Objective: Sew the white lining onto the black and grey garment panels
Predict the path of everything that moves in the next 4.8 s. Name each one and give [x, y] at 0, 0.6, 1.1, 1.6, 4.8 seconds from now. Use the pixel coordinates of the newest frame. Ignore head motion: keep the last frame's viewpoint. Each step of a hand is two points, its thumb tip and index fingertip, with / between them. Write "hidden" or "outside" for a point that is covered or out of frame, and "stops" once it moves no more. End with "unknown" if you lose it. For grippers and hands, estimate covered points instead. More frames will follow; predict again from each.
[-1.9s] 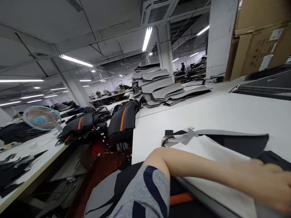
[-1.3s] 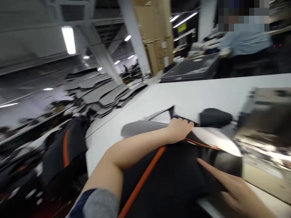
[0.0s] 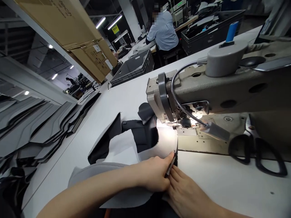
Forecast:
black and grey panel with orange stripe and white lining: [127, 173] [130, 163] [134, 154] [134, 155] hidden
left hand: [166, 183]/[173, 152] [170, 159]/[176, 145] [172, 145]/[172, 140] [171, 147]/[171, 137] unknown
right hand: [161, 194]/[160, 178] [165, 181]/[165, 162] [178, 159]/[170, 149] [178, 159]/[170, 150] unknown

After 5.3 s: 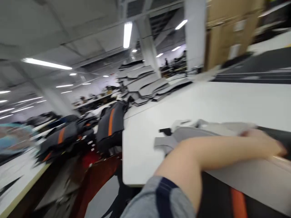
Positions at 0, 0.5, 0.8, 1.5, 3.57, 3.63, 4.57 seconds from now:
black and grey panel with orange stripe and white lining: hidden [281, 194] [267, 187] [281, 191] [290, 214] [288, 212] outside

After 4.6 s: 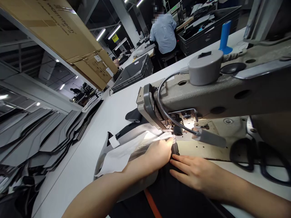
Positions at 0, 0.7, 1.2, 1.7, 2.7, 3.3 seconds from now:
black and grey panel with orange stripe and white lining: [145, 173] [145, 167] [149, 169] [148, 168] [147, 163] [141, 160]
right hand: [185, 173]/[171, 170] [188, 173]/[172, 167] [186, 163]/[174, 161] [192, 162]/[179, 161] [187, 176]/[172, 179] [184, 215]/[161, 201]

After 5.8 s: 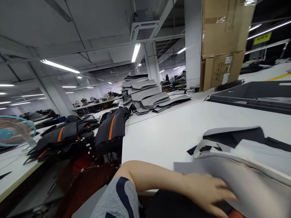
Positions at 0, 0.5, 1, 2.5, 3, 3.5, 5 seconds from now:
black and grey panel with orange stripe and white lining: [232, 182] [252, 202] [283, 217] outside outside outside [267, 214]
left hand: [224, 210]/[230, 194] [203, 179]/[204, 180] [276, 214]/outside outside outside outside outside

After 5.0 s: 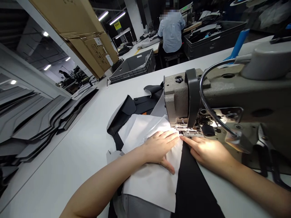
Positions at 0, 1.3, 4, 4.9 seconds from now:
black and grey panel with orange stripe and white lining: [152, 160] [152, 167] hidden [159, 138]
left hand: [177, 170]/[181, 138] [167, 166]/[175, 140] unknown

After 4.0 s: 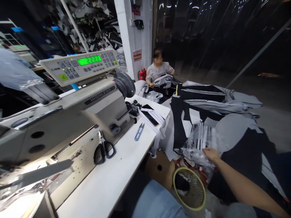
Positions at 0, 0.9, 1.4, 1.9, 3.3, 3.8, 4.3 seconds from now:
white strip with black edge: hidden [170, 148] outside outside outside hidden hidden

